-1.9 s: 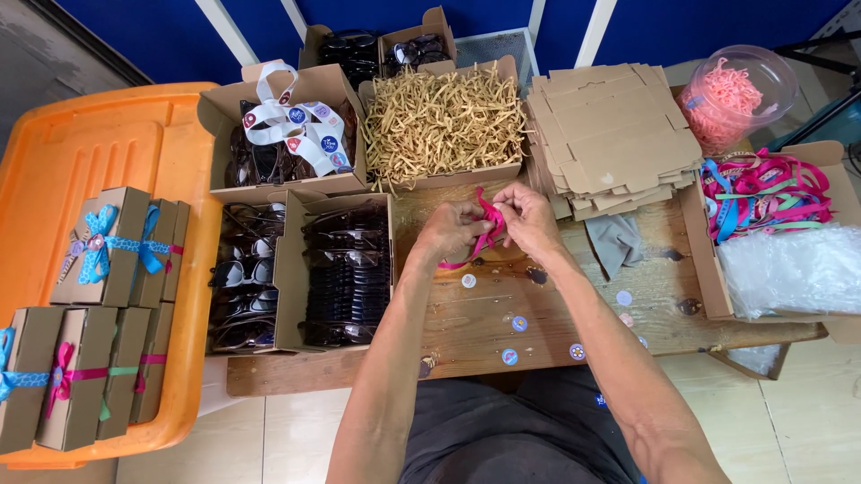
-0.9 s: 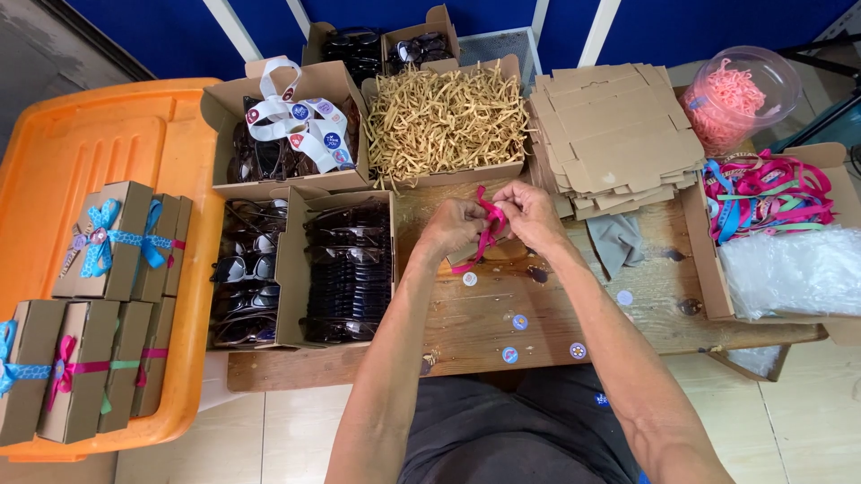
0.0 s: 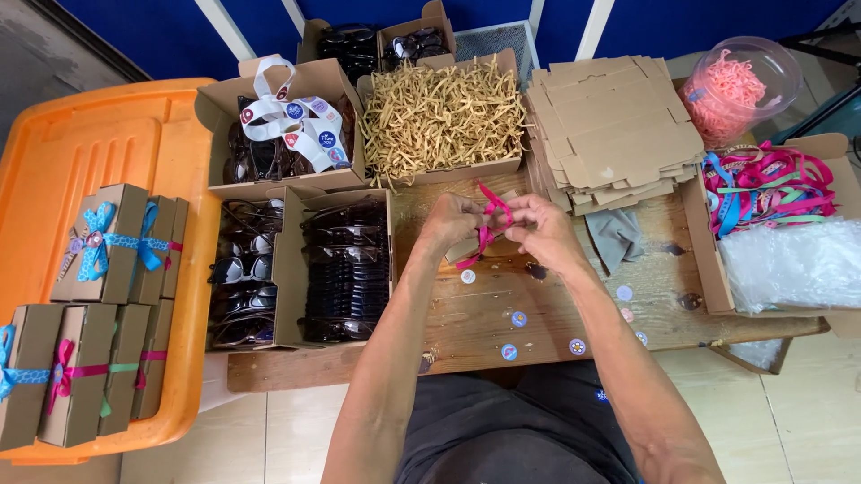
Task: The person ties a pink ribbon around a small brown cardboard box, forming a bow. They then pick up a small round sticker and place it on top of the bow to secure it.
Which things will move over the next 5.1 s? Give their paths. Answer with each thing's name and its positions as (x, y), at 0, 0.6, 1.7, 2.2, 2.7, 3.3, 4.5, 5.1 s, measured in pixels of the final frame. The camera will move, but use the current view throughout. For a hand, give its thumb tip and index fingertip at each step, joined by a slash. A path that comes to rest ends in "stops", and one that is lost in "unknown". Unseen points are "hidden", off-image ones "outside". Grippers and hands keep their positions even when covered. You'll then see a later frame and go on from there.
left hand: (485, 222)/(489, 212) (487, 225)/(490, 220) (486, 223)/(490, 219) (477, 227)/(485, 223) (469, 228)/(478, 211) (478, 229)/(475, 208) (481, 227)/(462, 211) (480, 232)/(467, 219)
right hand: (509, 237)/(508, 208) (488, 209)/(485, 204) (496, 219)/(487, 217) (495, 229)/(494, 232) (508, 221)/(502, 219) (505, 221)/(499, 223) (497, 221)/(494, 220) (489, 226)/(486, 219)

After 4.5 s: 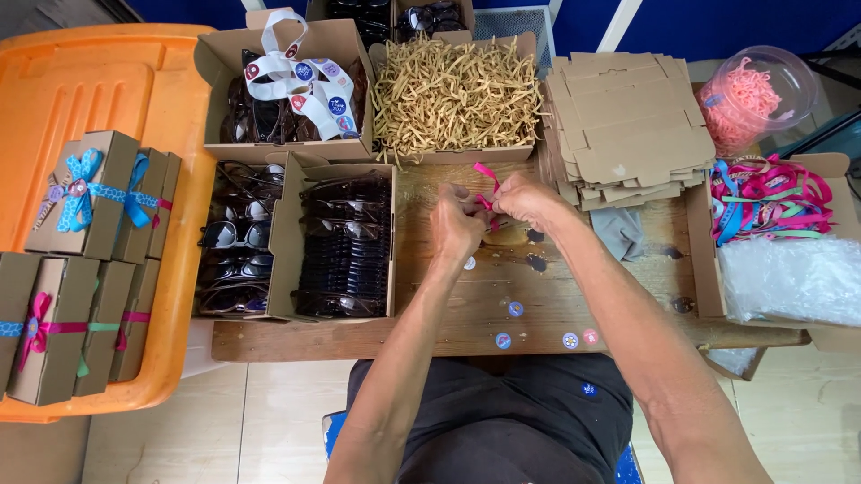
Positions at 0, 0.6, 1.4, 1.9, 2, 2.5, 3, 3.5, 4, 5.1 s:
left hand: (486, 214)/(467, 197) (483, 219)/(471, 205) (485, 225)/(472, 212) (482, 220)/(476, 211) (483, 220)/(475, 211) (485, 221)/(474, 210) (475, 214)/(469, 205) (469, 221)/(456, 206) (466, 216)/(470, 201) (480, 220)/(454, 209)
right hand: (499, 210)/(495, 209) (491, 214)/(488, 207) (496, 215)/(494, 203) (500, 213)/(492, 205) (499, 210)/(491, 206) (494, 206)/(485, 196) (494, 209)/(496, 183) (506, 204)/(504, 185) (500, 212)/(499, 201) (494, 209)/(511, 195)

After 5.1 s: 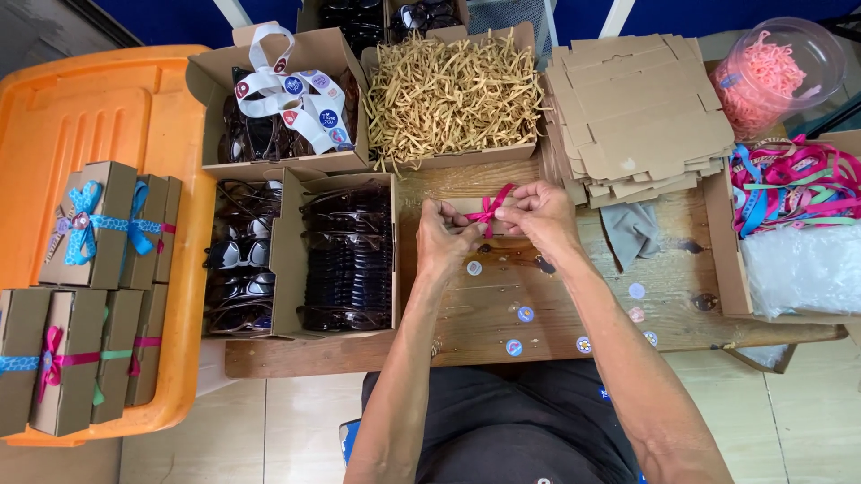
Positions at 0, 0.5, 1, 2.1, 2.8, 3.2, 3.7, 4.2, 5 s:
left hand: (483, 225)/(456, 214) (476, 222)/(448, 218) (469, 212)/(442, 214) (477, 223)/(444, 226) (477, 225)/(443, 227) (454, 185)/(461, 176) (466, 177)/(480, 184) (482, 196)/(482, 195) (493, 211)/(488, 206)
right hand: (497, 212)/(515, 196) (500, 203)/(495, 197) (487, 212)/(492, 202) (491, 212)/(495, 204) (488, 214)/(488, 205) (496, 210)/(488, 202) (493, 215)/(493, 199) (497, 216)/(503, 204) (507, 219)/(521, 201)

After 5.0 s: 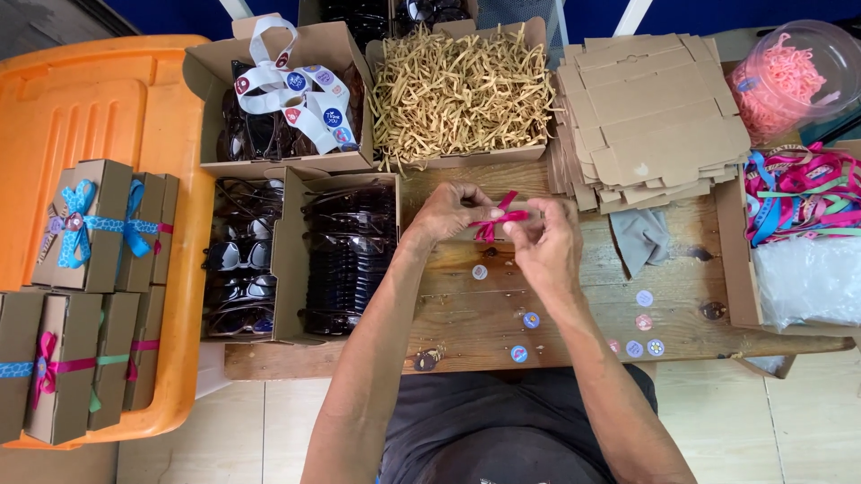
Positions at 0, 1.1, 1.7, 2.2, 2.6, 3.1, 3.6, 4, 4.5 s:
right hand: (515, 224)/(530, 206) (473, 246)/(483, 247) (514, 216)/(518, 215) (510, 228)/(514, 218) (511, 228)/(509, 221) (518, 222)/(514, 212) (512, 224)/(509, 221) (513, 221)/(515, 216) (516, 220)/(518, 214)

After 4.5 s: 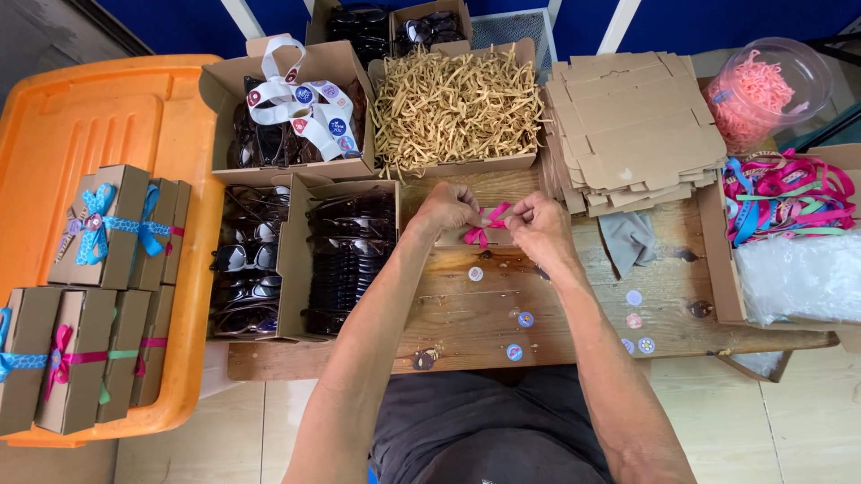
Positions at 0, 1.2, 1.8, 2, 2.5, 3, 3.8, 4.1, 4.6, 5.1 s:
left hand: (486, 223)/(480, 212) (483, 226)/(477, 217) (481, 225)/(480, 215) (481, 226)/(480, 217) (467, 233)/(452, 232) (464, 233)/(459, 227) (456, 236)/(458, 229) (455, 234)/(457, 228) (476, 211)/(450, 201) (488, 229)/(458, 204)
right hand: (511, 222)/(513, 216) (467, 245)/(467, 244) (472, 246)/(476, 241) (520, 220)/(524, 218) (512, 222)/(516, 215) (511, 226)/(516, 217) (518, 226)/(528, 215) (519, 226)/(533, 215) (513, 207)/(527, 200) (491, 217)/(501, 212)

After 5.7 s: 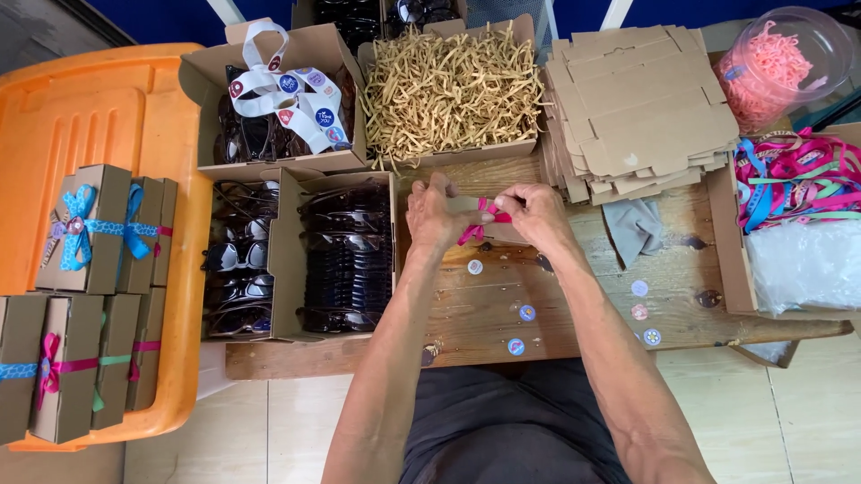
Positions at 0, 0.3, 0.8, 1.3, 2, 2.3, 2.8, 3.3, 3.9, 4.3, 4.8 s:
left hand: (485, 222)/(454, 194) (488, 222)/(457, 195) (486, 225)/(455, 197) (487, 220)/(458, 201) (463, 218)/(463, 218) (472, 219)/(468, 219) (457, 218)/(461, 206) (452, 218)/(456, 210) (453, 217)/(456, 209) (476, 222)/(467, 215) (481, 222)/(464, 211)
right hand: (499, 206)/(494, 206) (498, 206)/(493, 202) (500, 205)/(495, 203) (505, 217)/(500, 212) (472, 249)/(480, 224) (474, 250)/(480, 222) (468, 252)/(478, 214) (464, 251)/(478, 216) (466, 248)/(480, 217) (528, 226)/(532, 212) (515, 218)/(514, 216)

